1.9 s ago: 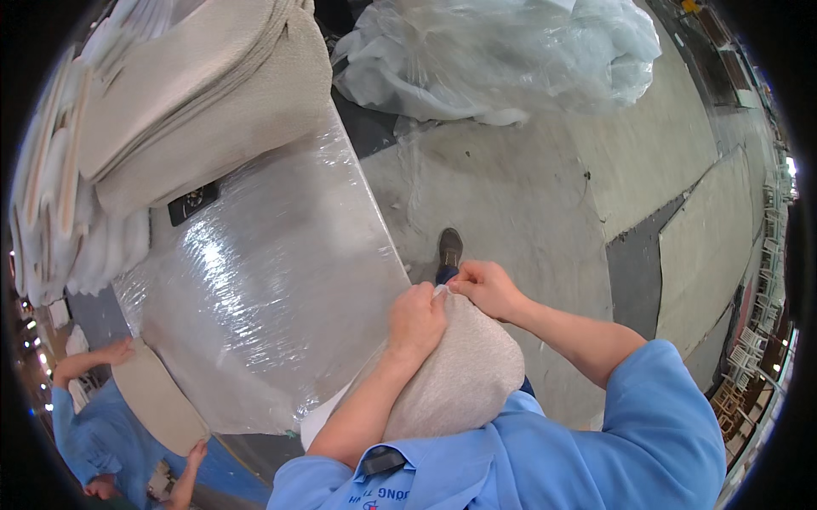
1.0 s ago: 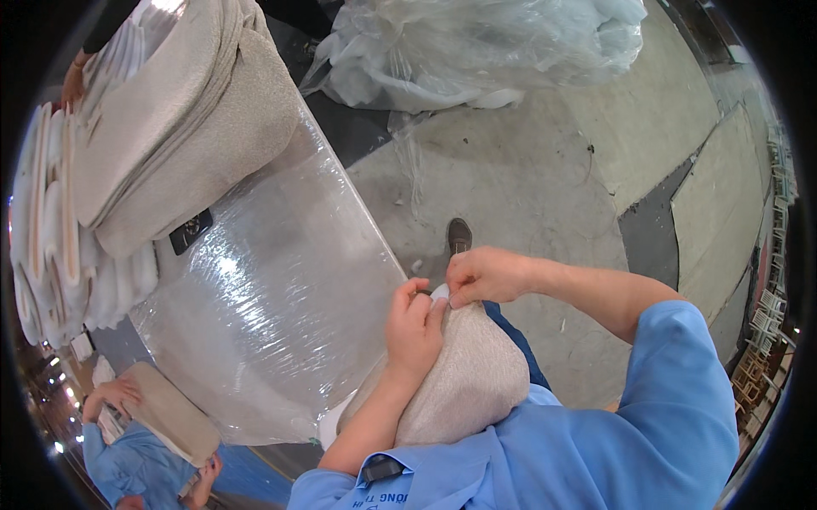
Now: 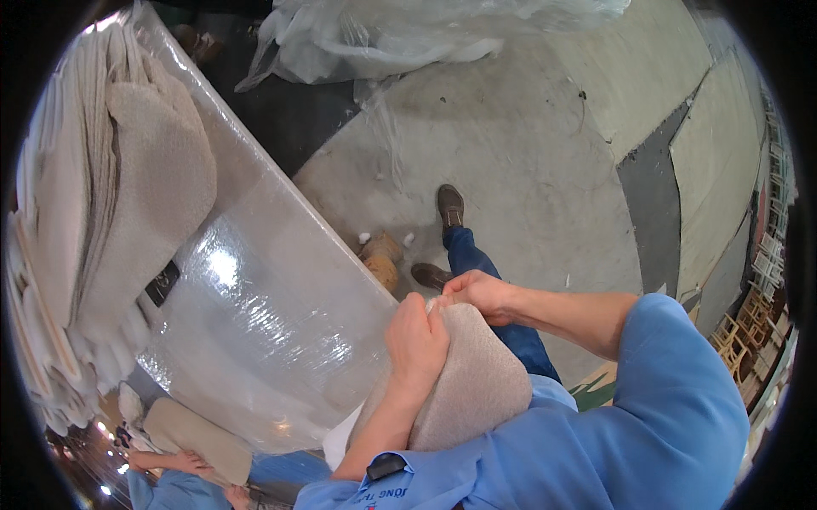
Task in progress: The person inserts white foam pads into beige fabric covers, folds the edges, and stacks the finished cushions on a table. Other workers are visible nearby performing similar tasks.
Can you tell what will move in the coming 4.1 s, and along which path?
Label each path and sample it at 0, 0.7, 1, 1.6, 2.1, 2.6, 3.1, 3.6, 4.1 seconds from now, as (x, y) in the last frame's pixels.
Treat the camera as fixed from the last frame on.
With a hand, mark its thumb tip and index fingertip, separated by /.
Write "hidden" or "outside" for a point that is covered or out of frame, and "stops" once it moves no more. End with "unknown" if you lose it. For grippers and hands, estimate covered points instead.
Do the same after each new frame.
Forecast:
beige fabric-covered foam cushion: (460, 382) (466, 375) (464, 374) (419, 380) (437, 372) (436, 372) (399, 371) (412, 359) (431, 371)
left hand: (435, 304)/(425, 314) (458, 283)/(445, 294) (449, 287)/(438, 297) (425, 283)/(417, 294) (442, 290)/(427, 299) (436, 291)/(431, 279) (427, 278)/(424, 288) (437, 283)/(424, 285) (385, 353)/(375, 351)
right hand: (436, 299)/(444, 307) (459, 285)/(465, 296) (450, 295)/(444, 303) (427, 285)/(431, 295) (442, 285)/(445, 297) (427, 302)/(423, 311) (464, 302)/(433, 312) (442, 286)/(430, 290) (489, 250)/(478, 239)

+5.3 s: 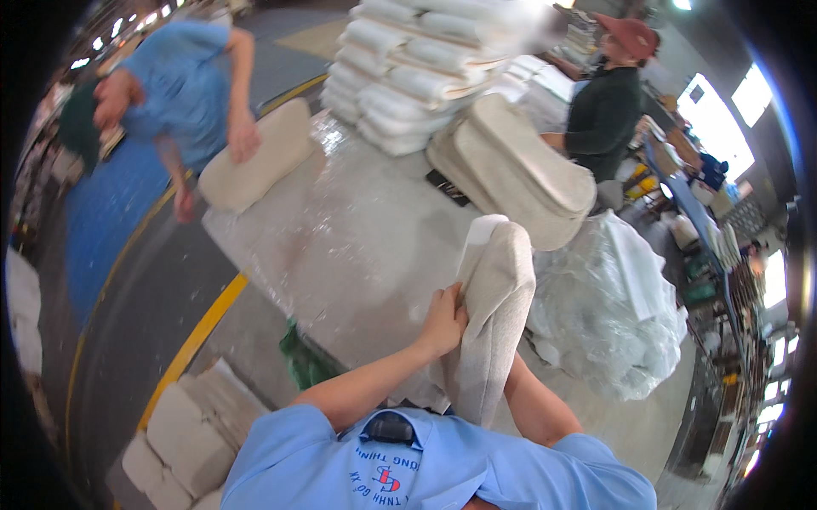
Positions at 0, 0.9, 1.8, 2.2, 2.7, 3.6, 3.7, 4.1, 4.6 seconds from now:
beige fabric-covered foam cushion: (492, 319) (424, 332) (446, 364) (448, 366) (454, 365) (481, 361) (480, 363) (476, 363) (464, 360)
left hand: (468, 306)/(457, 283) (433, 333)/(437, 336) (479, 339)/(474, 342) (475, 339)/(469, 347) (467, 334)/(463, 344) (512, 349)/(505, 353) (511, 355)/(502, 356) (506, 369)/(497, 359) (507, 366)/(501, 360)
right hand: (496, 307)/(474, 301) (458, 342)/(457, 338) (479, 385)/(473, 384) (487, 382)/(471, 373) (495, 369)/(483, 362) (509, 357)/(507, 359) (509, 359)/(507, 360) (510, 367)/(507, 364) (486, 376)/(477, 373)

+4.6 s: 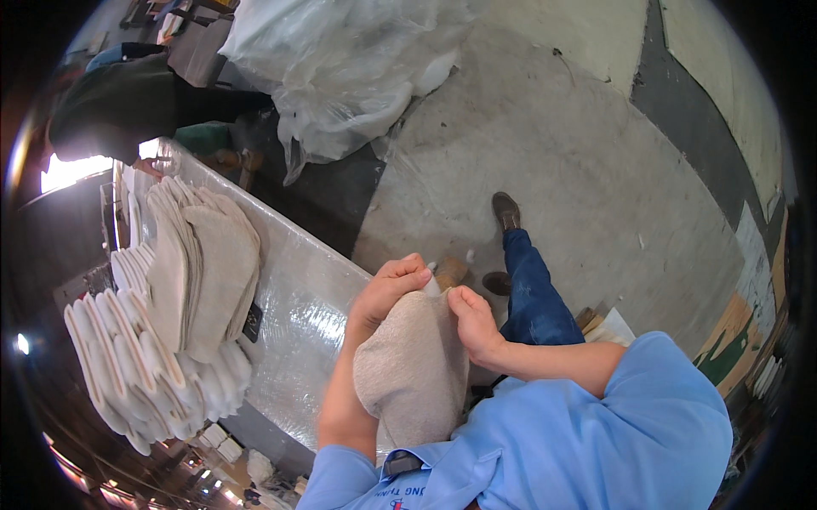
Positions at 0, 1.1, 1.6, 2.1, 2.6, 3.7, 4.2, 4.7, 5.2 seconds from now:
beige fabric-covered foam cushion: (414, 365) (477, 337) (485, 334) (507, 315) (483, 325) (472, 361) (469, 365) (465, 361) (450, 340)
left hand: (428, 274)/(418, 290) (444, 249)/(445, 262) (460, 251)/(463, 266) (458, 241)/(468, 254) (446, 265)/(458, 273) (412, 339)/(416, 339) (410, 374)/(421, 378) (410, 392)/(416, 396) (423, 343)/(416, 346)
right hand: (448, 291)/(443, 305) (456, 239)/(450, 260) (470, 231)/(471, 257) (463, 246)/(467, 257) (462, 241)/(461, 257) (415, 318)/(423, 295) (430, 309)/(441, 291) (428, 308)/(440, 290) (470, 274)/(467, 279)

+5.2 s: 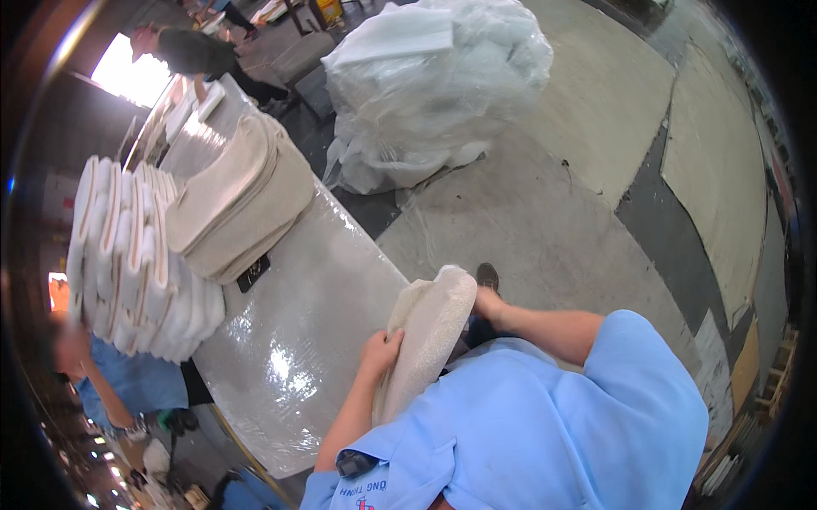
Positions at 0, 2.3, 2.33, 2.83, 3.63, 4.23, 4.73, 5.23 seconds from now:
beige fabric-covered foam cushion: (424, 338) (391, 285) (392, 283) (404, 286) (411, 304) (429, 309) (432, 345) (434, 347)
left hand: (402, 331)/(391, 340) (398, 289)/(393, 304) (399, 288)/(394, 303) (397, 290)/(393, 304) (402, 304)/(397, 316) (407, 277)/(394, 283) (417, 286)/(411, 299) (442, 271)/(437, 273)
right hand: (457, 283)/(451, 293) (430, 276)/(428, 287) (431, 275)/(430, 286) (429, 277)/(432, 288) (455, 268)/(446, 279) (450, 268)/(452, 273) (463, 289)/(448, 296) (465, 281)/(452, 294)

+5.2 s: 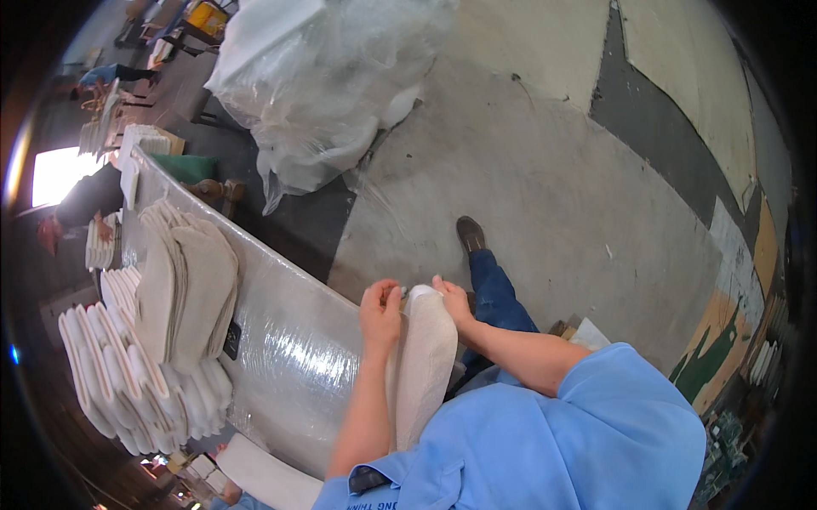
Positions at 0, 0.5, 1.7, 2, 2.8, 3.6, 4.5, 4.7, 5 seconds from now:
beige fabric-covered foam cushion: (421, 365) (409, 367) (401, 367) (403, 367) (462, 346) (478, 346) (417, 366) (425, 367) (410, 382)
left hand: (399, 286)/(396, 286) (442, 294)/(419, 294) (436, 299)/(414, 299) (442, 298)/(421, 302) (447, 269)/(450, 286) (437, 276)/(439, 292) (422, 282)/(433, 291) (404, 296)/(413, 294) (385, 368)/(388, 364)
right hand: (435, 275)/(426, 291) (444, 275)/(432, 287) (443, 288)/(429, 302) (440, 283)/(426, 298) (450, 259)/(454, 275) (455, 279)/(460, 287) (425, 275)/(413, 288) (437, 261)/(428, 284) (375, 290)/(385, 300)

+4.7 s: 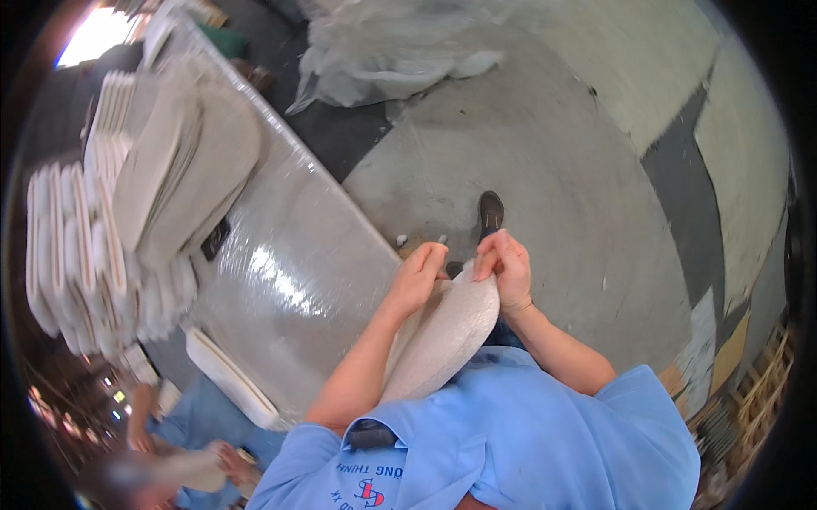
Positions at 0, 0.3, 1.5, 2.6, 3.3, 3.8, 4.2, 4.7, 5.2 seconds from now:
beige fabric-covered foam cushion: (442, 334) (416, 345) (423, 354) (396, 306) (423, 325) (419, 341) (415, 333) (409, 345) (425, 333)
left hand: (441, 251)/(446, 252) (389, 320)/(388, 315) (419, 408)/(413, 399) (366, 308)/(368, 306) (374, 337)/(381, 338) (372, 366)/(385, 370) (365, 358)/(378, 361) (417, 414)/(430, 403) (414, 400)/(438, 398)
right hand: (503, 231)/(481, 250) (432, 236)/(432, 249) (394, 329)/(402, 311) (421, 330)/(422, 323) (375, 288)/(373, 279) (357, 315)/(357, 307) (352, 308)/(354, 298) (367, 259)/(373, 215) (370, 252)/(390, 213)

